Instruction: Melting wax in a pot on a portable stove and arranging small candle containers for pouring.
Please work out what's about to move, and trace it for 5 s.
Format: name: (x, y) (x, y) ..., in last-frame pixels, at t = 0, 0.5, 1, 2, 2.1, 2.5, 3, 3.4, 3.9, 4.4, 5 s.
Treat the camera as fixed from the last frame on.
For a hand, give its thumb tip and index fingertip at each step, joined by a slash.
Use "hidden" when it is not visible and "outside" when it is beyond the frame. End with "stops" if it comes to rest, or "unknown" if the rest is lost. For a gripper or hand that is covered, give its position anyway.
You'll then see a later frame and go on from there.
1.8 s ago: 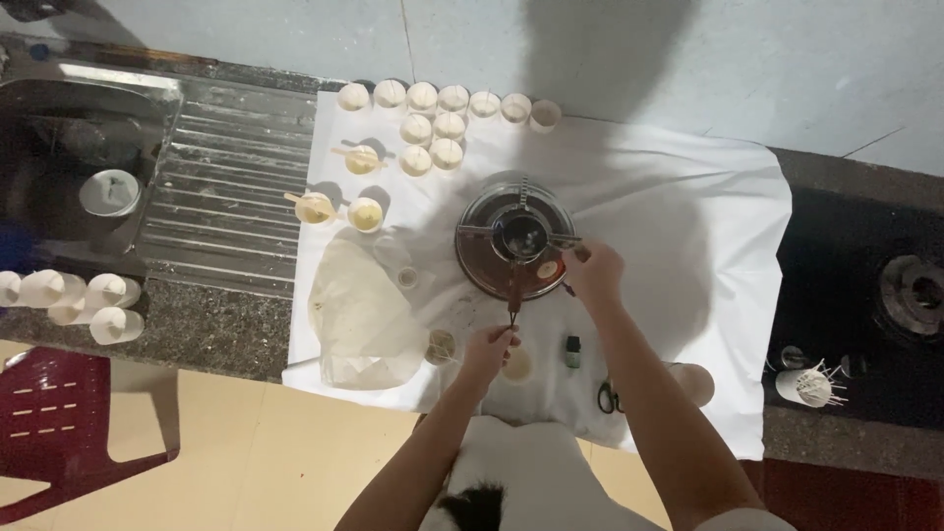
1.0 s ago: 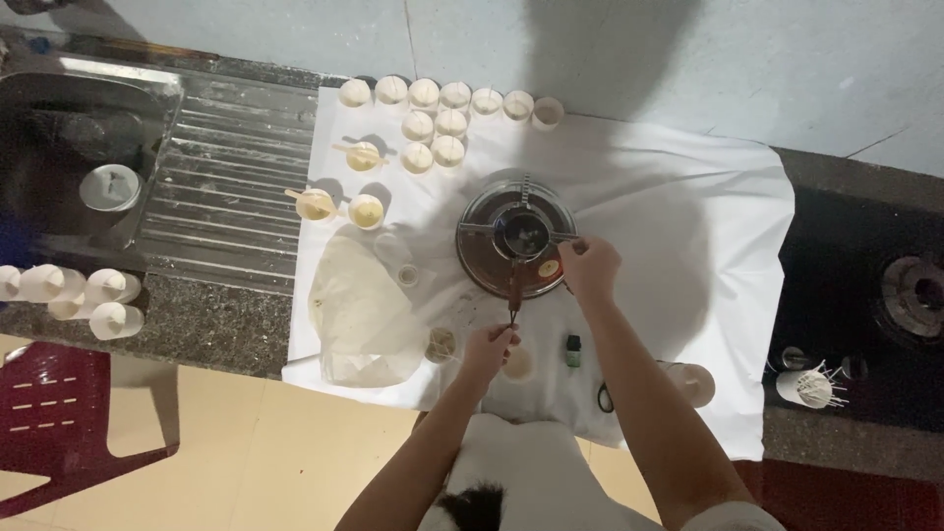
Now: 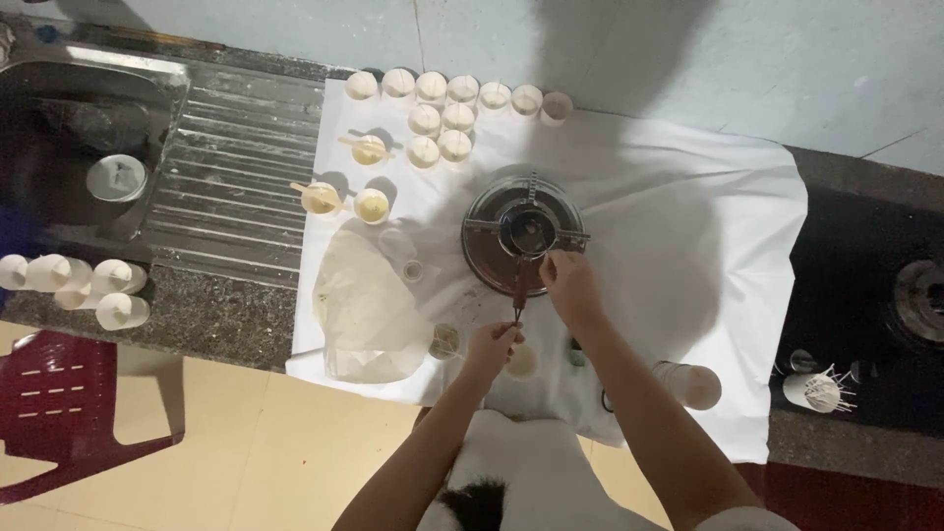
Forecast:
right hand: (548, 264)/(550, 261) (547, 267)/(549, 267) (555, 253)/(557, 264) (561, 248)/(569, 258) (563, 257)/(570, 267) (561, 254)/(565, 264) (568, 256)/(568, 263) (566, 258)/(566, 262) (561, 263)/(560, 265) (572, 268)/(571, 269) (556, 270)/(557, 269)

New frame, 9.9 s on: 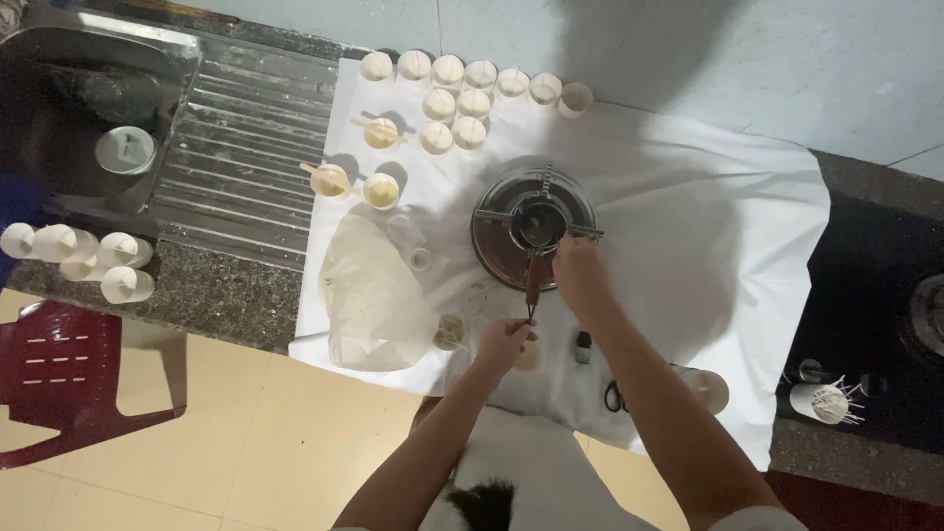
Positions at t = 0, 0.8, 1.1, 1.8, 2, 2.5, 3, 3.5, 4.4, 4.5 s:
metal spoon: (552, 237) (554, 240) (551, 242) (553, 247) (553, 246) (554, 243) (555, 242) (553, 243) (560, 245) (566, 252)

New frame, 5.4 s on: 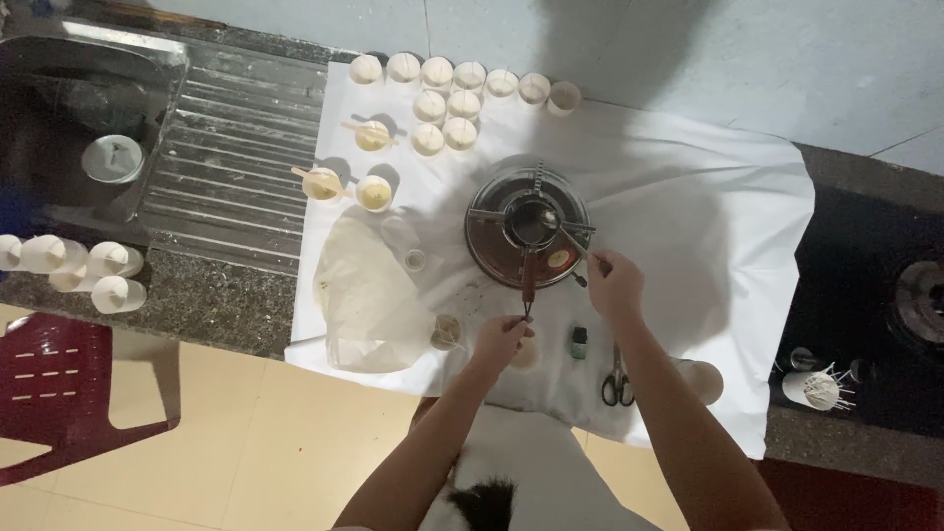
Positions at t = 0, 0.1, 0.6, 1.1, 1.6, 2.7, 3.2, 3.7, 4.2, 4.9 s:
metal spoon: (571, 239) (570, 239) (564, 241) (546, 241) (552, 239) (552, 243) (552, 248) (551, 242) (554, 241) (562, 246)
right hand: (593, 255)/(591, 256) (593, 257)/(589, 256) (583, 259)/(581, 256) (553, 256)/(552, 267) (565, 244)/(563, 258) (559, 253)/(563, 246) (567, 261)/(569, 256) (559, 249)/(559, 248) (571, 250)/(574, 250) (567, 256)/(570, 259)

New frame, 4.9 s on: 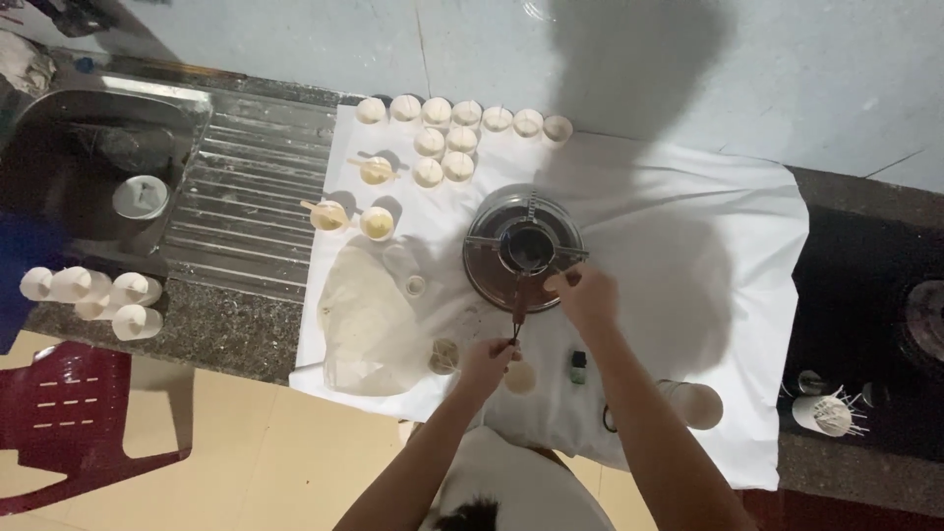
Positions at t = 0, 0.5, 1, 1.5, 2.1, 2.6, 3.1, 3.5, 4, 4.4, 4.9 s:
right hand: (557, 278)/(561, 282) (549, 278)/(545, 284) (558, 275)/(554, 284) (568, 271)/(563, 276) (571, 266)/(568, 271) (576, 273)/(576, 280) (564, 276)/(562, 279) (565, 275)/(558, 281) (574, 272)/(572, 278) (559, 277)/(563, 280) (557, 278)/(549, 285)

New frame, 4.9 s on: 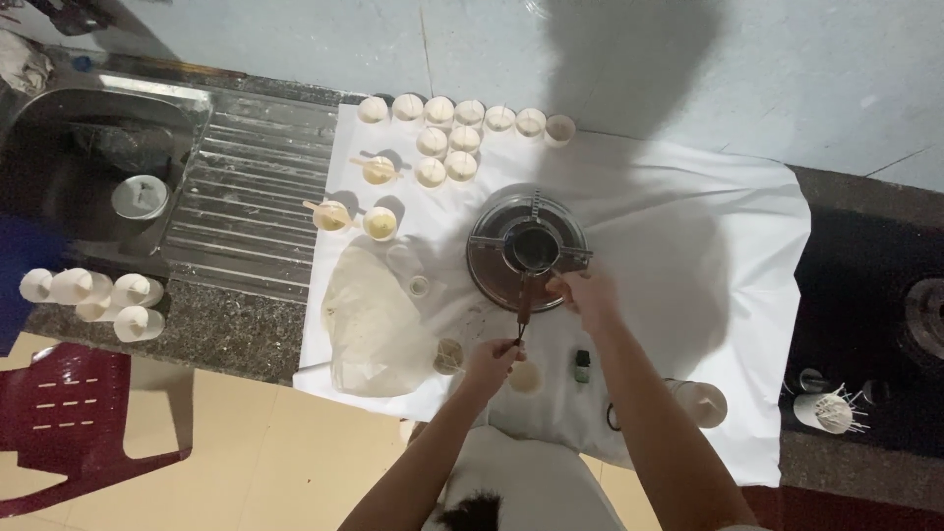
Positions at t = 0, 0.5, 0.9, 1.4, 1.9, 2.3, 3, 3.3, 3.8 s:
right hand: (561, 279)/(553, 286) (558, 271)/(552, 279) (567, 273)/(558, 282) (575, 266)/(572, 272) (568, 265)/(567, 268) (567, 269)/(567, 269) (577, 269)/(577, 271) (568, 283)/(560, 287) (595, 284)/(590, 276)

